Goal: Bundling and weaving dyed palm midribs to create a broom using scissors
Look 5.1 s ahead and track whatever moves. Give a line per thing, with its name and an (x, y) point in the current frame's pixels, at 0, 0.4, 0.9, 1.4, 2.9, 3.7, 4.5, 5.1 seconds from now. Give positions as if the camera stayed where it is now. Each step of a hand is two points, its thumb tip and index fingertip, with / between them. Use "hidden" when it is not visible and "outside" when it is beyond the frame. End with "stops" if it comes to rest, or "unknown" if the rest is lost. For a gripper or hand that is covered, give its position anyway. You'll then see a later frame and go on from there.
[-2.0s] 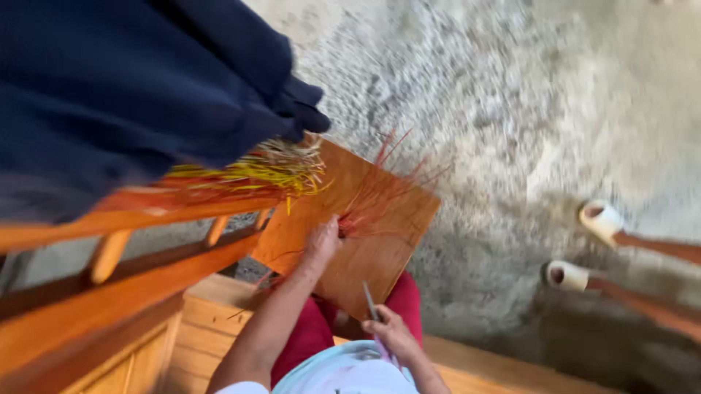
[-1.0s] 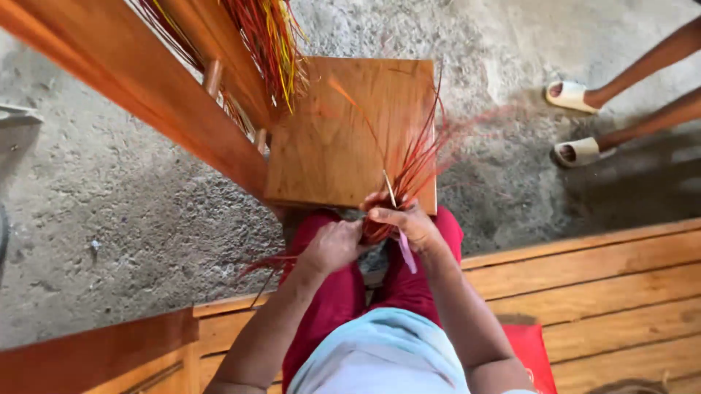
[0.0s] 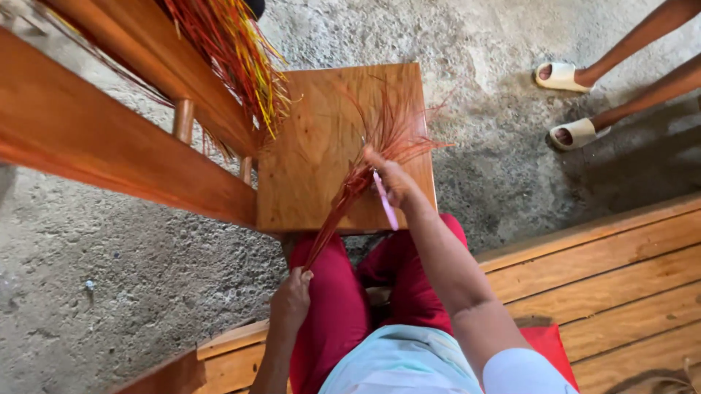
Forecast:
tied bundle of red palm strips: (359, 177) (354, 185) (354, 186) (358, 185) (346, 180) (362, 186) (346, 181) (345, 181)
pink-handled scissors: (379, 184) (416, 278) (422, 294) (425, 297) (363, 286) (340, 278) (334, 277) (334, 277)
right hand: (367, 150)/(361, 170) (419, 277)/(415, 259) (429, 331)/(431, 311) (451, 335)/(441, 299) (378, 327)/(365, 289) (350, 317)/(339, 279) (340, 314)/(333, 277) (342, 314)/(335, 279)

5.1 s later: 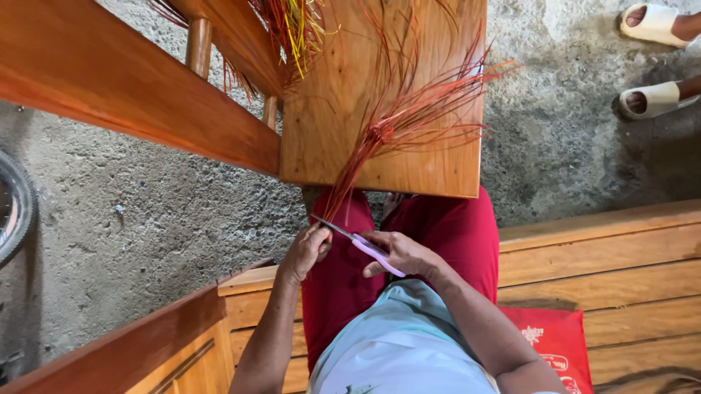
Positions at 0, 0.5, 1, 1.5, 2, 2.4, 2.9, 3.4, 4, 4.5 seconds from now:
tied bundle of red palm strips: (380, 132) (381, 121) (391, 119) (391, 119) (391, 119) (391, 119) (391, 119) (391, 119) (391, 119) (399, 145)
pink-handled scissors: (358, 241) (353, 237) (407, 263) (438, 268) (438, 281) (451, 290) stops
small bunch of red strip offcuts: hidden hidden hidden hidden (486, 269) (496, 270) outside (617, 304) (624, 320) (624, 320)
left hand: (326, 226)/(328, 237) (332, 229)/(332, 243) (288, 243)/(291, 251) (378, 162)/(384, 163) (458, 242)/(462, 256) (474, 267)/(474, 273) (461, 267)/(466, 263) (420, 248)/(424, 243) (380, 119)/(367, 94) (377, 153)/(374, 146)
right hand: (361, 275)/(356, 237) (354, 272)/(352, 238) (422, 304)/(418, 253) (456, 299)/(461, 272) (468, 287)/(475, 255) (473, 280)/(461, 280) outside (601, 306)/(612, 299) (612, 285)/(610, 278) (419, 189)/(435, 140)

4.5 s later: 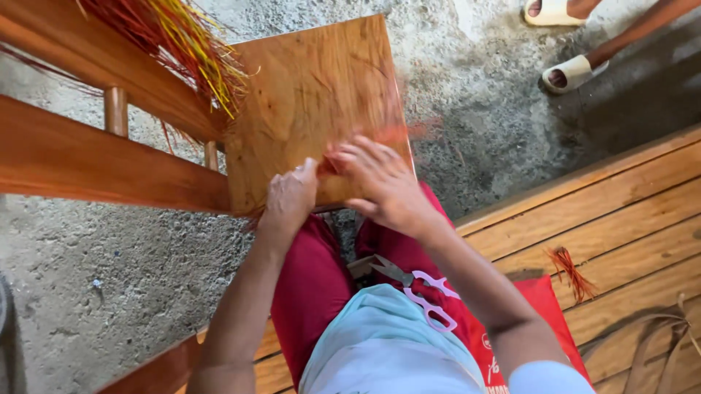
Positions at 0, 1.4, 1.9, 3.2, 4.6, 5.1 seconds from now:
tied bundle of red palm strips: (329, 164) (336, 220) (346, 216) (339, 146) (327, 149) (325, 148)
left hand: (315, 176)/(312, 170) (368, 239)/(360, 219) (352, 238)/(357, 253) (300, 220)/(306, 232) (295, 231)/(304, 241) (297, 231)/(305, 241)
right hand: (342, 199)/(340, 153) (304, 212)/(302, 211) (323, 186)/(322, 206) (432, 300)/(432, 283) (429, 312)/(439, 282) (444, 304)/(438, 284)

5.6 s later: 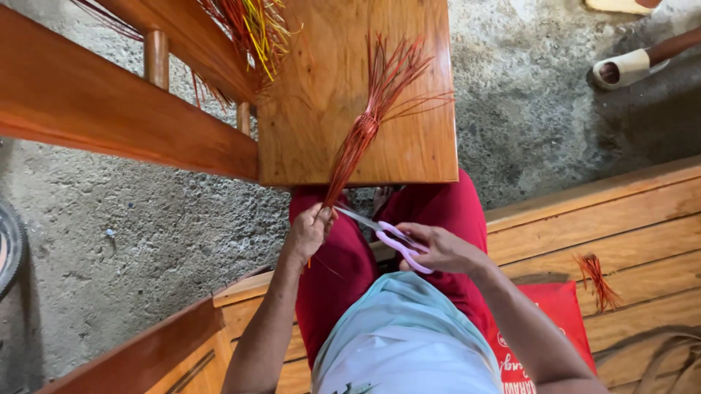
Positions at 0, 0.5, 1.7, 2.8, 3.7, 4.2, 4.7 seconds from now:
pink-handled scissors: (381, 230) (370, 226) (360, 218) (352, 212) (351, 217) stops
left hand: (328, 209)/(336, 217) (326, 208)/(334, 210) (330, 206)/(335, 211) (319, 204)/(324, 203) (324, 206)/(326, 212) (329, 207)/(329, 216) (330, 207)/(332, 214)
right hand: (396, 273)/(390, 234) (381, 267)/(374, 229) (375, 254)/(367, 217) (361, 245)/(356, 216) (364, 248)/(358, 220) stops

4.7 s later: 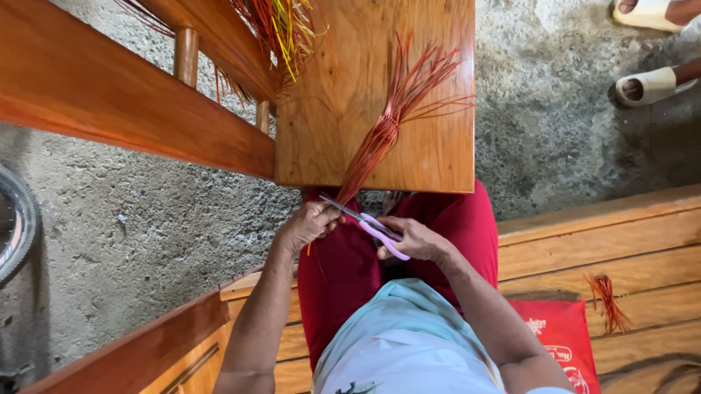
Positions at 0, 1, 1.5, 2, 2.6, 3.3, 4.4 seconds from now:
tied bundle of red palm strips: (387, 127) (387, 123) (393, 100) stops
pink-handled scissors: (364, 220) (363, 218) (373, 228) (514, 243) (638, 316) (667, 354) (620, 298)
small bunch of red strip offcuts: hidden hidden (316, 233) (282, 238) (284, 232) (676, 261) (596, 286)
left hand: (344, 208)/(345, 215) (349, 206)/(348, 217) (337, 213)/(341, 219) (281, 216)/(288, 220) (268, 208)/(275, 209) (667, 257)/(672, 251) (585, 233)/(607, 223)
right hand: (375, 257)/(372, 223) (372, 257)/(371, 220) (382, 262)/(380, 234) (520, 272)/(524, 256) (624, 330)/(635, 332) (630, 357)/(638, 359) (591, 313)/(603, 304)

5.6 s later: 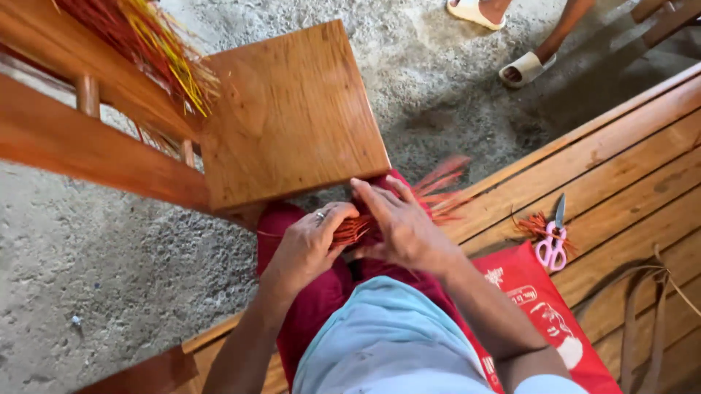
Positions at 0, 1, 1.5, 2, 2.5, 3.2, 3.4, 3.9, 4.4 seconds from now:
tied bundle of red palm strips: (356, 229) (383, 212) (340, 204) (331, 218) (332, 233) (338, 231) (325, 212) (320, 219) (339, 223)
left hand: (350, 244)/(361, 208) (381, 242)/(384, 211) (341, 195)/(347, 197) (325, 205)/(332, 207) (290, 214)/(305, 214) (317, 215)/(332, 221) (308, 196)/(319, 198) (324, 208)/(322, 194) (345, 224)/(334, 214)
right hand: (356, 258)/(356, 185) (362, 206)/(375, 203) (339, 240)/(339, 171) (343, 245)/(327, 216) (366, 269)/(359, 222) (355, 241)/(352, 230) (334, 225)/(332, 200) (337, 232)/(334, 214) (350, 236)/(347, 222)

